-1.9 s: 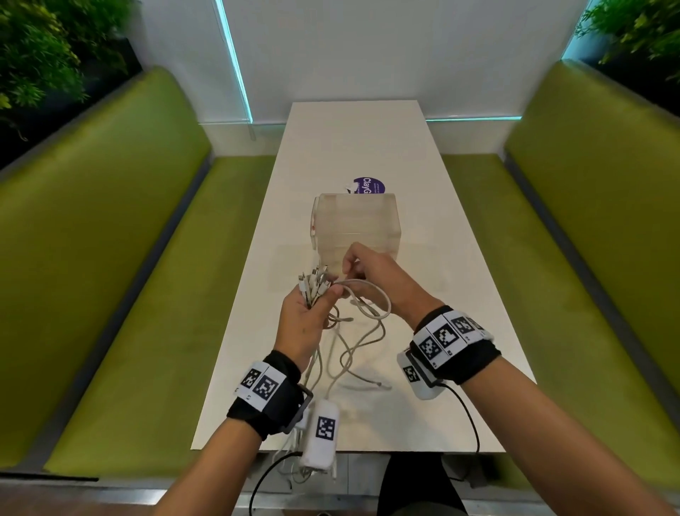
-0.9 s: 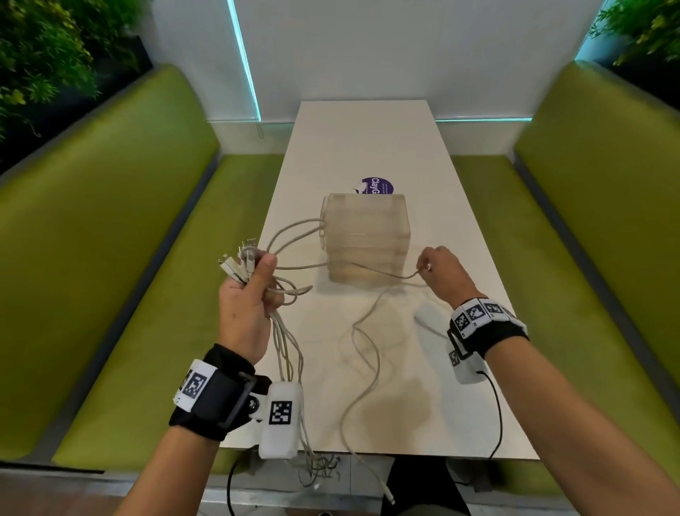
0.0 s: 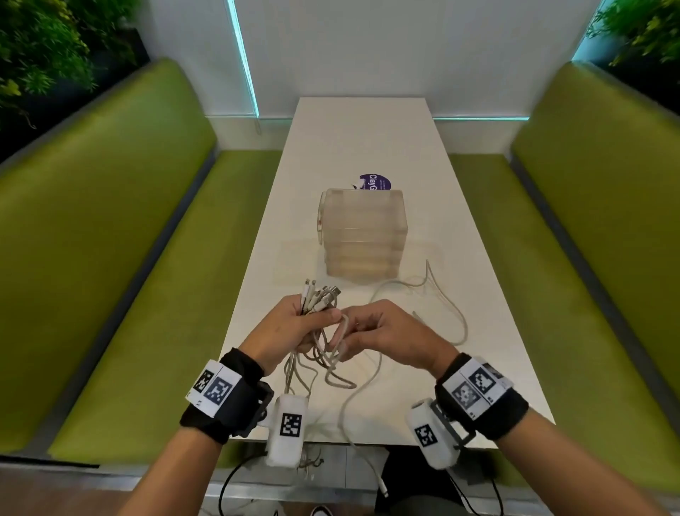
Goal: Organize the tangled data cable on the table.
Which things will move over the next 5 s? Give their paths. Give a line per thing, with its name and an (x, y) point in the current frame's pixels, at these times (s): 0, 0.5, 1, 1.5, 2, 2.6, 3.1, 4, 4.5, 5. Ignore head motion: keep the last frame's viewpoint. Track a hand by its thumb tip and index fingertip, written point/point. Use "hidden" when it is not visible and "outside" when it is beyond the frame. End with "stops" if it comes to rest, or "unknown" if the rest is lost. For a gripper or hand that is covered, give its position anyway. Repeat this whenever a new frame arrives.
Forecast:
bunch of white data cables: (319, 330) (310, 329) (270, 338) (273, 339) (290, 335) (291, 322) (311, 332) (306, 336) (293, 330) (256, 311)
single white data cable: (393, 283) (393, 283) (393, 283) (372, 302) (389, 291) (388, 305) (402, 304) (340, 329) (341, 328) (344, 324)
left hand: (339, 315)/(332, 322) (326, 305)/(322, 290) (282, 284)/(286, 277) (276, 278)/(284, 285) (294, 288)/(307, 298) (283, 275)/(293, 281) (319, 295)/(335, 301) (318, 319)/(329, 321) (308, 303)/(311, 304) (253, 270)/(256, 277)
right hand: (342, 349)/(337, 346) (339, 342)/(336, 339) (321, 468)/(314, 466) (365, 422)/(337, 429) (354, 328)/(354, 331) (326, 346)/(330, 362) (350, 301)/(352, 329) (348, 323)/(349, 341) (341, 334)/(345, 342) (348, 400)/(343, 390)

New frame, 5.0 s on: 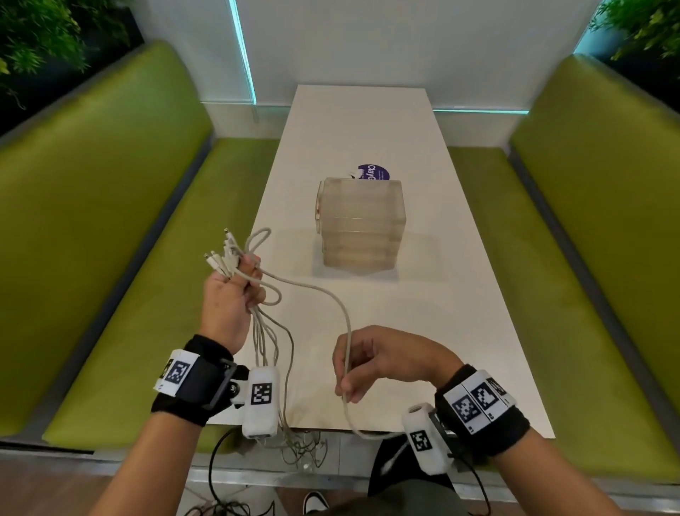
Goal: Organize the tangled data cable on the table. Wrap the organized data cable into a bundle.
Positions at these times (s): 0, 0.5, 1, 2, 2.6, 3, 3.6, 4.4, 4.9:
bunch of white data cables: (253, 298) (269, 307) (307, 320) (342, 273) (365, 269) (367, 246) (359, 280) (344, 258) (352, 282)
single white data cable: (342, 311) (320, 333) (352, 314) hidden hidden hidden hidden hidden hidden
left hand: (250, 257)/(253, 264) (280, 266)/(285, 280) (318, 289)/(329, 296) (357, 219)/(364, 232) (389, 192)/(390, 187) (370, 254)/(381, 253) (367, 278)/(364, 299) (339, 253)/(357, 252) (345, 241)/(367, 248)
right hand: (344, 387)/(339, 377) (376, 371)/(359, 348) (354, 309)/(344, 312) (321, 289)/(321, 296) (352, 249)/(348, 265) (357, 229)/(348, 243) (363, 306)/(350, 272) (365, 255)/(367, 267) (338, 299)/(354, 314)

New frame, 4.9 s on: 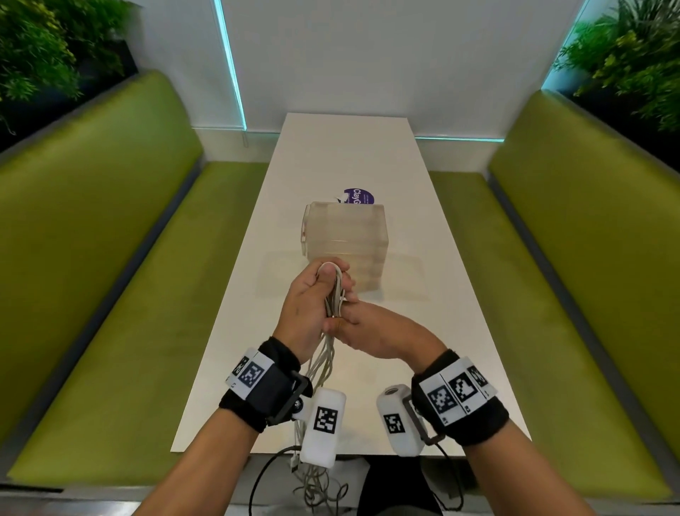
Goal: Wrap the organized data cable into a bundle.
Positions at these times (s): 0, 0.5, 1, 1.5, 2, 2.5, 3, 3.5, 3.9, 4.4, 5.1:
bunch of white data cables: (334, 303) (337, 320) (336, 323) (343, 331) (384, 292) (392, 276) (333, 352) (330, 349) (332, 366) (333, 353) (350, 290)
left hand: (327, 263)/(348, 270) (339, 264)/(350, 285) (346, 262)/(354, 283) (350, 264)/(356, 294) (359, 325)/(360, 343) (349, 320)/(334, 352) (346, 316)/(356, 361) (357, 332)/(348, 362) (360, 333)/(361, 369) (355, 341)/(348, 370) (346, 323)/(348, 346)
right hand: (320, 320)/(335, 334) (321, 331)/(324, 340) (332, 312)/(325, 346) (325, 325)/(334, 352) (380, 265)/(371, 287) (385, 258)/(369, 276) (364, 335)/(347, 351) (344, 347)/(361, 340) (368, 339)/(354, 350) (344, 357)/(358, 359) (365, 289)/(378, 293)

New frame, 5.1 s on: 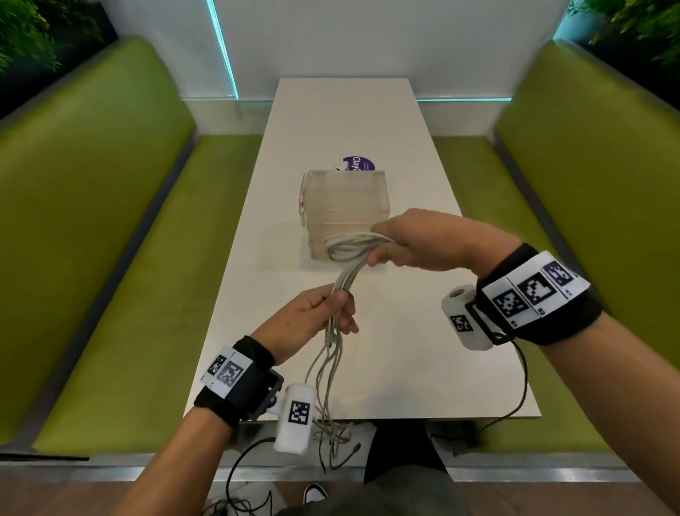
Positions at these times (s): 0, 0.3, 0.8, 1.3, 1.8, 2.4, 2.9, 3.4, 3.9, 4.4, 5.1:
bunch of white data cables: (351, 257) (348, 229) (324, 280) (324, 291) (334, 306) (334, 306) (388, 245) (399, 234) (352, 309) (352, 338) (350, 330)
left hand: (347, 292)/(350, 315) (332, 258)/(345, 273) (299, 246)/(324, 242) (334, 264)/(334, 257) (346, 253)/(338, 278) (351, 254)/(345, 279) (353, 307)/(351, 334) (338, 311)/(330, 337) (310, 271)/(360, 344) (365, 360)/(354, 372) (364, 350)/(345, 353)
right hand: (366, 256)/(380, 260) (358, 235)/(374, 251) (309, 305)/(322, 295) (312, 315)/(316, 320) (315, 322)/(321, 336) (316, 320)/(330, 336) (364, 244)/(366, 262) (378, 233)/(376, 254) (367, 337)/(373, 337) (368, 360)/(375, 354) (355, 350)/(356, 351)

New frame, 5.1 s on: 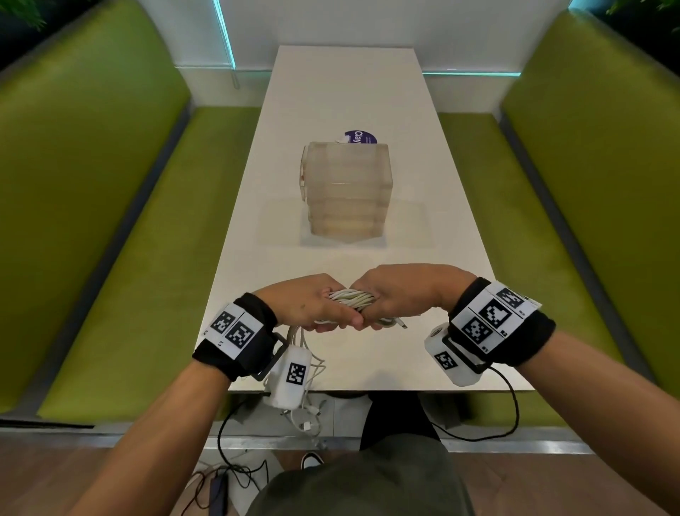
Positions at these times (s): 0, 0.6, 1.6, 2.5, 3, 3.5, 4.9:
bunch of white data cables: (351, 302) (374, 217) (341, 257) (330, 261) (399, 206) (386, 205) (345, 305)
left hand: (364, 321)/(344, 324) (330, 271)/(334, 292) (333, 231)/(327, 219) (349, 232)/(331, 224) (348, 279)/(343, 303) (352, 269)/(344, 236) (365, 313)/(356, 324)
right hand: (355, 321)/(356, 322) (373, 240)/(389, 243) (328, 282)/(325, 284) (315, 283)/(325, 302) (372, 209)/(369, 227) (358, 214)/(358, 236) (360, 303)/(355, 298)

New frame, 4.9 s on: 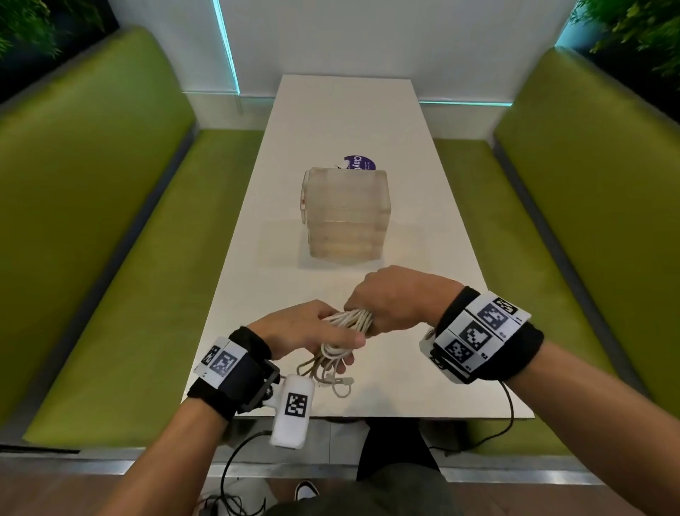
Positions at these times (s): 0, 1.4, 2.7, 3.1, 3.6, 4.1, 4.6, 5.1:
bunch of white data cables: (344, 330) (346, 250) (328, 275) (315, 270) (352, 251) (391, 225) (359, 273) (327, 282)
left hand: (364, 339)/(355, 350) (296, 252)/(310, 233) (296, 236)/(322, 240) (333, 253)/(326, 246) (365, 306)/(332, 247) (342, 284)/(348, 277) (338, 271)/(341, 268) (352, 263)/(315, 235)
right hand: (359, 328)/(354, 322) (339, 267)/(350, 280) (321, 304)/(325, 302) (310, 308)/(303, 287) (334, 271)/(332, 272) (365, 242)/(367, 251) (331, 303)/(327, 286) (314, 308)/(303, 294)

